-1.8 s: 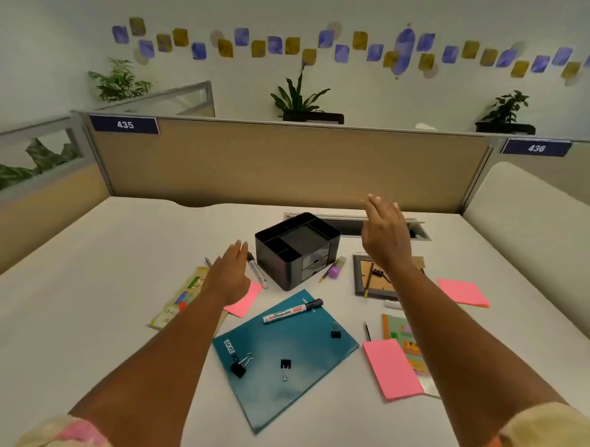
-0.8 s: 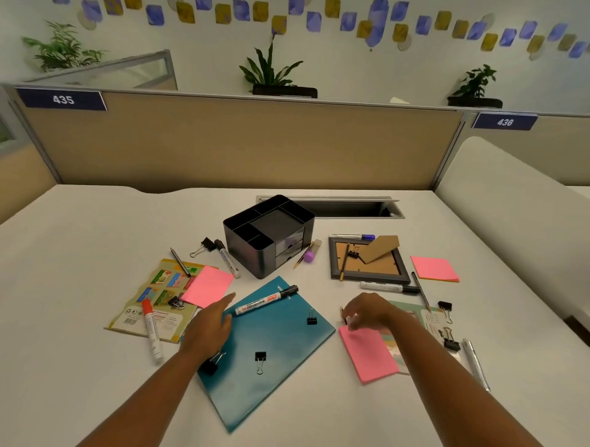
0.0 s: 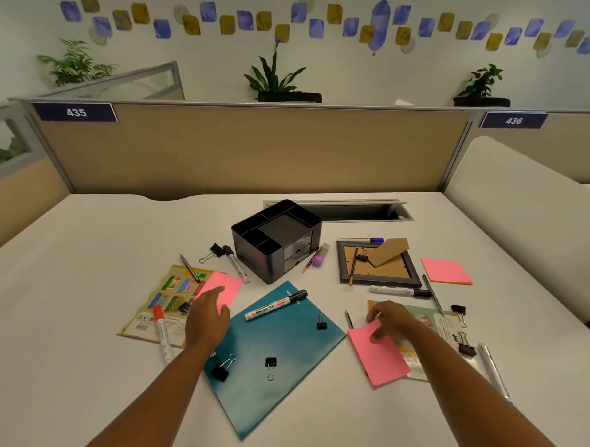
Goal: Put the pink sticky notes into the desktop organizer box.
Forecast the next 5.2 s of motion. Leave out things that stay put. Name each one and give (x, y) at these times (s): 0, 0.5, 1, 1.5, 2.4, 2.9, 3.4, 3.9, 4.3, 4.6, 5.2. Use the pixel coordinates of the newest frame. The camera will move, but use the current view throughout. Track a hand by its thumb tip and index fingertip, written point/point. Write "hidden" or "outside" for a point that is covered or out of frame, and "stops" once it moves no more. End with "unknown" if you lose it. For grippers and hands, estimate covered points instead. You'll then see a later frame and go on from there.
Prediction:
pink sticky note pad: (378, 353) (344, 281) (262, 203) (246, 207) (248, 223) (248, 223) hidden hidden hidden hidden hidden
pink sticky note pad: (220, 289) (220, 289) (220, 289) (226, 282) (213, 262) (235, 204) (245, 221) stops
pink sticky note pad with orange edge: (446, 271) (446, 271) (446, 271) (446, 271) (446, 271) (446, 271) (446, 271) (446, 271) (443, 269) (444, 272) (443, 254)
left hand: (223, 305)/(220, 288) (227, 278)/(216, 264) (267, 271)/(251, 240) (224, 308)/(217, 280) (207, 248)/(201, 241) (228, 205)/(221, 206) (232, 217)/(226, 216) (272, 261)/(273, 252) (269, 266)/(271, 254) stops
right hand: (371, 340)/(367, 325) (354, 272)/(348, 269) (280, 198)/(276, 197) (257, 199)/(250, 197) (290, 225)/(285, 223) (289, 226)/(285, 221) (290, 225)/(285, 220) (335, 231)/(335, 226) (433, 266)/(446, 264) (435, 273)/(466, 275) (463, 256)/(466, 253)

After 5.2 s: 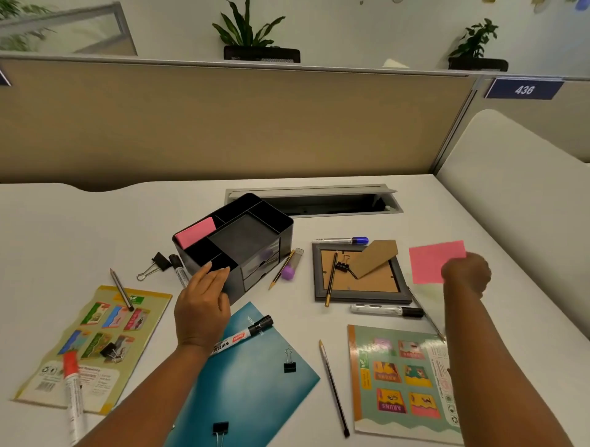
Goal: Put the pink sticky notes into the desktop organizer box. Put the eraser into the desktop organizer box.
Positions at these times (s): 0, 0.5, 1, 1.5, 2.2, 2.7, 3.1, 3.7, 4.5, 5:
pink sticky note pad with orange edge: (438, 262) (233, 205) (170, 228) (151, 228) stops
purple eraser in clear case: (291, 265) (291, 265) (291, 265) (291, 265) (281, 264) (297, 256) (213, 226) (193, 253) (172, 276) (172, 276)
left hand: (217, 290)/(225, 275) (217, 293)/(231, 270) (217, 292)/(231, 272) (216, 291)/(232, 273) (216, 288)/(230, 273) (214, 291)/(231, 271) (184, 296)/(191, 260) (186, 293)/(192, 263) (180, 279)/(184, 248) (182, 271)/(183, 245)
right hand: (463, 268)/(465, 261) (270, 195)/(264, 189) (207, 223)/(199, 221) (232, 219)/(224, 212) (281, 276)/(288, 259) (302, 261)/(310, 253) (232, 229)/(235, 211) (222, 255)/(216, 235) (248, 273)/(245, 268) (256, 327)/(252, 314)

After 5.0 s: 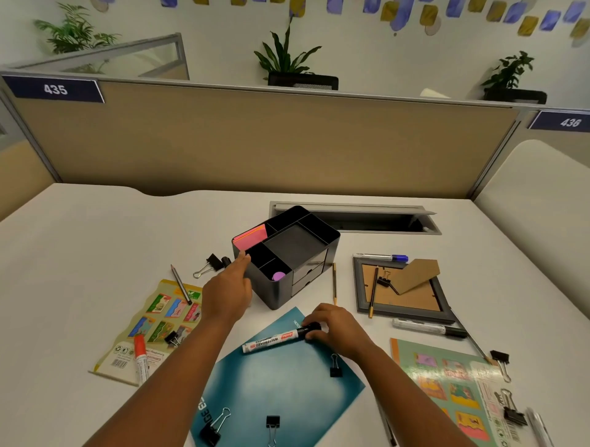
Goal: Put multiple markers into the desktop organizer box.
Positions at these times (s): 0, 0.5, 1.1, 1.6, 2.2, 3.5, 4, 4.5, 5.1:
black-capped whiteboard marker: (280, 338) (331, 270) (356, 233) (333, 249) (327, 256) (340, 246) (346, 205) (344, 211) (337, 216)
left hand: (242, 271)/(243, 248) (261, 267)/(235, 257) (243, 256)/(240, 245) (242, 252)/(239, 242) (272, 249)/(277, 231) (341, 250)/(344, 245) (354, 205)/(358, 206) (347, 216)/(349, 201) (289, 249)/(297, 228)
right hand: (304, 331)/(299, 319) (362, 278)/(355, 269) (370, 230)/(370, 222) (333, 245)/(331, 235) (347, 246)/(339, 239) (364, 243)/(366, 234) (380, 192)/(386, 181) (351, 205)/(356, 191) (343, 203)/(353, 189)

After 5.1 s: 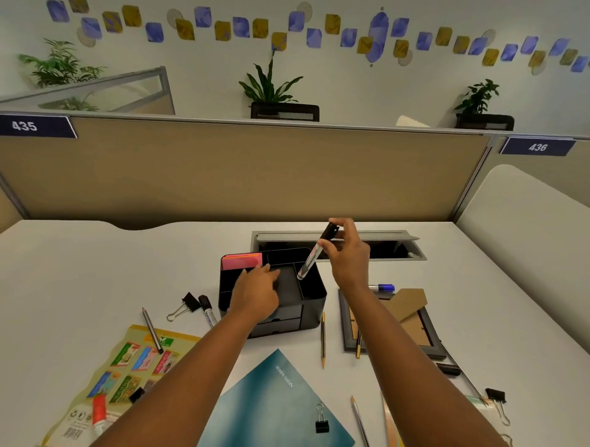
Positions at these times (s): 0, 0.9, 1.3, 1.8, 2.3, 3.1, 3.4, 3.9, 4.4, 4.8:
black-capped whiteboard marker: (317, 251) (311, 271) (311, 271) (311, 271) (311, 271) (311, 271) (311, 271) (311, 271) (311, 271) hidden
blue-capped marker: (378, 288) (378, 288) (354, 282) (351, 287) (344, 255) (315, 286) (302, 286) stops
black-capped marker: (209, 312) (209, 312) (209, 312) (209, 312) (209, 312) (208, 314) (190, 282) (279, 294) (327, 287) (317, 296)
left hand: (268, 287)/(277, 263) (267, 307)/(270, 305) (266, 298)/(271, 300) (269, 294)/(271, 275) (271, 284)/(268, 271) (215, 322)/(212, 337) (194, 299)/(191, 302) (275, 300)/(271, 293) (204, 320)/(201, 303) (134, 384)/(86, 385)
right hand: (322, 237)/(331, 222) (353, 262)/(357, 254) (373, 294)/(365, 277) (364, 298)/(359, 281) (353, 256)/(354, 250) (312, 290)/(316, 272) (324, 274)/(326, 263) (301, 273)/(300, 248) (342, 273)/(344, 255) (320, 288)/(328, 274)

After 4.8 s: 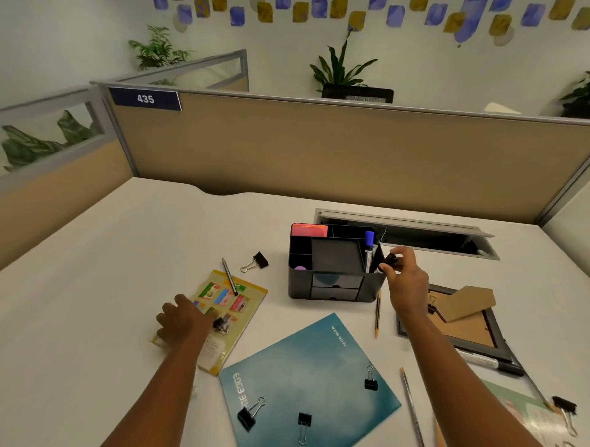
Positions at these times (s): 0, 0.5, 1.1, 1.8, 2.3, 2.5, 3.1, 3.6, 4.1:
red-capped marker: (197, 339) (203, 335) (332, 283) (405, 244) (380, 250) stops
black-capped marker: (486, 362) (486, 362) (486, 362) (486, 362) (486, 362) (486, 362) (472, 360) (432, 273) (388, 254)
left hand: (217, 314)/(183, 307) (212, 298)/(207, 296) (336, 241)/(327, 231) (313, 288)/(294, 253) (311, 293)/(293, 253) (310, 296)/(293, 254) (306, 301)/(293, 254) (301, 300)/(293, 254) (297, 301)/(294, 254)
right hand: (384, 263)/(393, 251) (389, 264)/(395, 252) (326, 268)/(332, 228) (412, 238)/(428, 217) (399, 256)/(400, 239) (454, 299)/(456, 282) (482, 364)/(475, 350) (439, 269)/(441, 265) (389, 244)/(386, 231)

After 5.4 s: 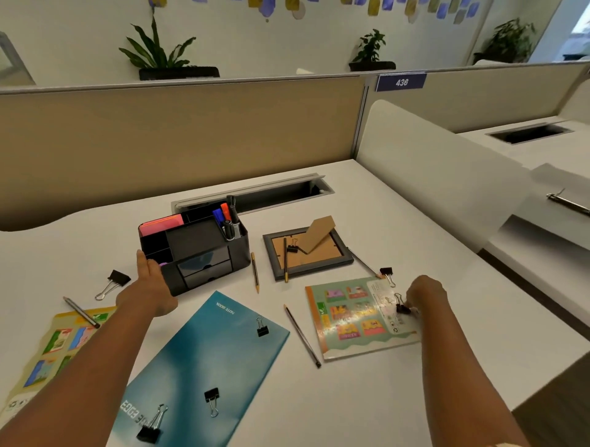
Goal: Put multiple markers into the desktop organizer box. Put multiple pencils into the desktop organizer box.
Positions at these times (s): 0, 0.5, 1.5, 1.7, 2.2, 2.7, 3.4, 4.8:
blue-capped marker: hidden (424, 331) (254, 279) (229, 262) (256, 202) (241, 222) stops
black and yellow pencil: (285, 260) (285, 260) (285, 260) (285, 260) (285, 260) (285, 260) (279, 253) (147, 239)
left hand: (169, 302)/(149, 258) (169, 302)/(148, 257) (263, 277)/(257, 269) (242, 268)/(231, 269) (165, 265)/(159, 249) (163, 281)/(156, 251) (160, 291)/(158, 260) (156, 233)/(150, 226)
right hand: (411, 308)/(416, 305) (415, 313)/(424, 307) (264, 267)/(260, 264) (234, 263)/(229, 236) (272, 191)/(276, 177) (243, 216)/(238, 206) (277, 268)/(282, 267) (257, 280)/(257, 277)

